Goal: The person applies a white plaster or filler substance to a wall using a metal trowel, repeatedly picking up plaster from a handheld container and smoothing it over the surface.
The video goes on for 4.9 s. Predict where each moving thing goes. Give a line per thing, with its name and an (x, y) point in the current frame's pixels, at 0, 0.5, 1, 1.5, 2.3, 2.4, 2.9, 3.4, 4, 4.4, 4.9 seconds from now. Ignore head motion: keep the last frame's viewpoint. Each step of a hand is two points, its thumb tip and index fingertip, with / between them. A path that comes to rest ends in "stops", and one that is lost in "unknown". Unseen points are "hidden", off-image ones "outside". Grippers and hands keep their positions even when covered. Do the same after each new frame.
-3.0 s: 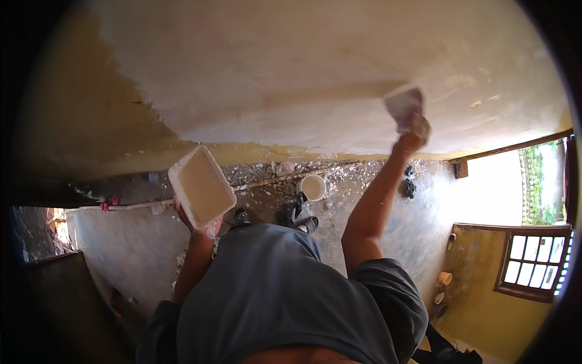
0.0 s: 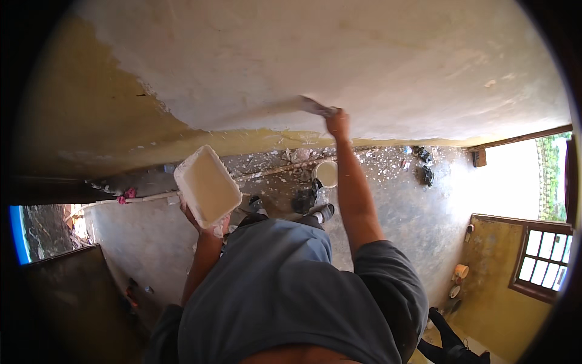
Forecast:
white rectangular plastic container: (208, 187) (212, 185) (217, 183) (244, 163) (230, 150) (223, 149) (186, 168) (184, 189) (185, 195) (185, 203) (179, 210)
plaster-covered metal trowel: (318, 107) (260, 124) (456, 119) (247, 156) (250, 143) (251, 140) (264, 125) (265, 103) (259, 87) (232, 87) (252, 137)
left hand: (182, 193)/(197, 170) (184, 196)/(199, 173) (189, 189)/(207, 166) (215, 156)/(246, 141) (198, 148)/(221, 132) (192, 150)/(213, 133) (163, 181)/(173, 160) (163, 203)/(171, 184) (165, 210)/(172, 194) (173, 223)/(175, 207) (168, 232)/(167, 215)
right hand: (324, 113)/(331, 110) (275, 129)/(276, 119) (446, 112)/(449, 110) (273, 169)/(266, 165) (266, 167)/(263, 166) (265, 167)/(259, 165) (266, 141)/(258, 138) (276, 116)/(270, 111) (267, 99)/(265, 96) (240, 87)/(239, 83) (256, 146)/(254, 144)

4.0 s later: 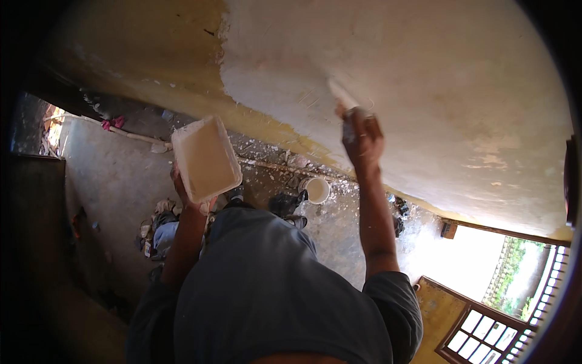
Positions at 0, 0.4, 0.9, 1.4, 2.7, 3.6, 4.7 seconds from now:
white rectangular plastic container: (206, 158) (200, 165) (193, 171) (177, 189) (196, 171) (201, 171) (209, 166)
plaster-covered metal trowel: (346, 100) (317, 83) (284, 130) (291, 127) (311, 87) (322, 112) (331, 134)
left hand: (176, 164)/(191, 150) (178, 181)/(186, 165) (170, 190)/(175, 170) (166, 213)/(161, 192) (171, 185)/(185, 164) (180, 185)/(186, 168) (181, 176)/(197, 156)
right hand: (347, 114)/(348, 112) (325, 87)/(327, 84) (284, 140)/(283, 137) (293, 132)/(293, 131) (325, 92)/(326, 92) (332, 122)/(331, 119) (334, 146)/(332, 142)

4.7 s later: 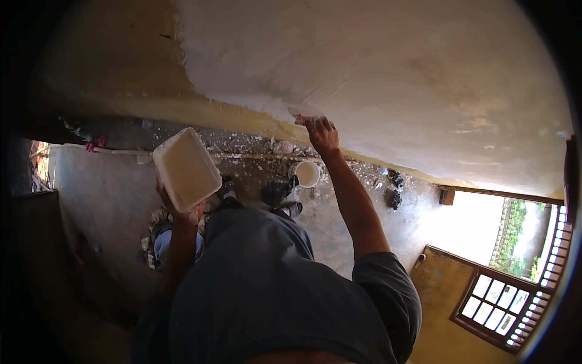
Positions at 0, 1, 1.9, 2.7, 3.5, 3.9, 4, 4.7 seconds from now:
white rectangular plastic container: (186, 169) (208, 165) (208, 166) (204, 168) stops
plaster-covered metal trowel: (306, 115) hidden (318, 93) (335, 83) (300, 91) (289, 84) (306, 69) (323, 85)
left hand: (161, 185)/(174, 162) (180, 163)/(202, 143) (179, 172)/(197, 153) (179, 177)/(195, 152) (177, 174)/(196, 153) (172, 183)/(189, 159) (173, 183)/(190, 159) (174, 178)/(193, 153)

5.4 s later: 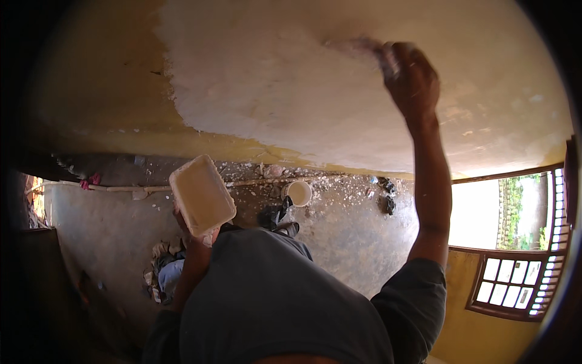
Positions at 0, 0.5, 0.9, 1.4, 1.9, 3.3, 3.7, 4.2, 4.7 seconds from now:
plaster-covered metal trowel: (366, 49) (346, 100) (305, 130) (361, 98) (478, 42) (368, 73) (468, 63) (332, 123) (399, 78)
right hand: (383, 48)/(391, 47) (366, 109)/(366, 100) (312, 137)/(311, 134) (369, 102)/(377, 103) (489, 47)/(490, 41) (384, 79)/(389, 73) (463, 88)/(466, 87) (340, 130)/(340, 124) (410, 82)/(413, 79)

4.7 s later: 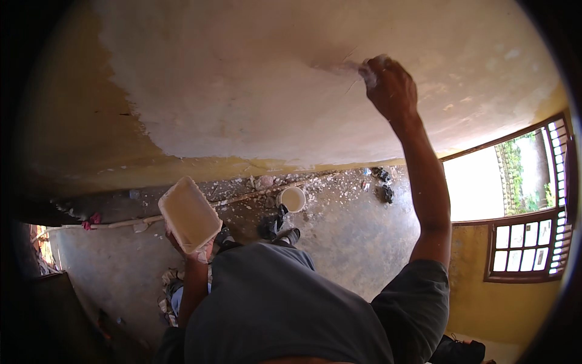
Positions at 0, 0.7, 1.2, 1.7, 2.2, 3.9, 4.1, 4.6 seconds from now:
white rectangular plastic container: (190, 215) (191, 212) (197, 212) (206, 213) (206, 210) (209, 204) stops
plaster-covered metal trowel: (353, 68) (372, 41) (332, 131) (361, 87) (482, 41) hidden (380, 96) (350, 123)
left hand: (168, 222)/(182, 197) (166, 222)/(180, 198) (173, 221)/(187, 194) (181, 225)/(194, 197) (180, 218)/(197, 191) (182, 209)/(204, 186) stops
right hand: (365, 70)/(368, 66) (397, 56)/(399, 50) (344, 138)/(340, 133) (374, 93)/(373, 86) (481, 61)/(479, 49) (478, 59)/(476, 52) (388, 100)/(387, 97) (354, 140)/(357, 124)

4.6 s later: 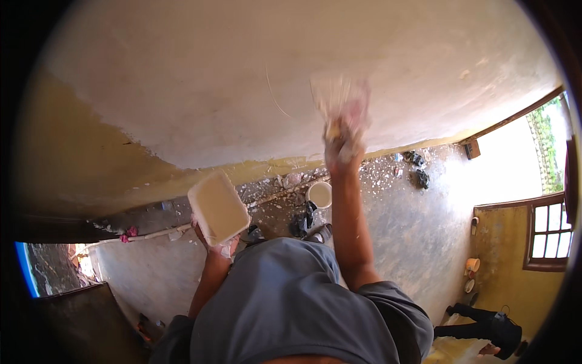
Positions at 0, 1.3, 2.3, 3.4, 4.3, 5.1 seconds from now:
white rectangular plastic container: (218, 208) (199, 230) (195, 232) (195, 230) (205, 229) (209, 224)
plaster-covered metal trowel: (341, 105) (278, 160) (265, 144) (235, 110) (225, 149) (231, 159)
left hand: (191, 214)/(212, 189) (177, 236)/(190, 217) (174, 242)/(185, 224) (175, 238)/(185, 220) (182, 237)/(196, 220) (185, 228)/(200, 212)
right hand: (347, 122)/(351, 105) (283, 166)/(283, 161) (263, 149)/(266, 146) (226, 122)/(235, 112) (239, 159)/(238, 154) (235, 158)/(238, 155)

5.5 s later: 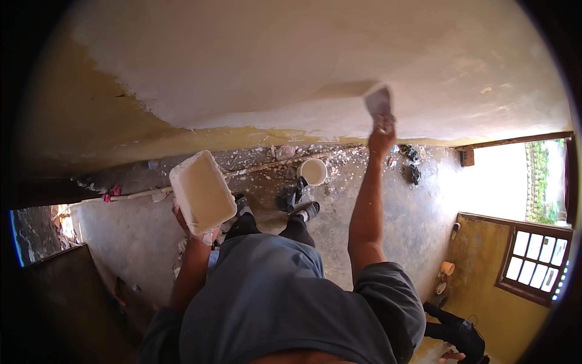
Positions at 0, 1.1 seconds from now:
plaster-covered metal trowel: (379, 104) (351, 96)
right hand: (374, 117)/(381, 114) (350, 111)/(357, 104)

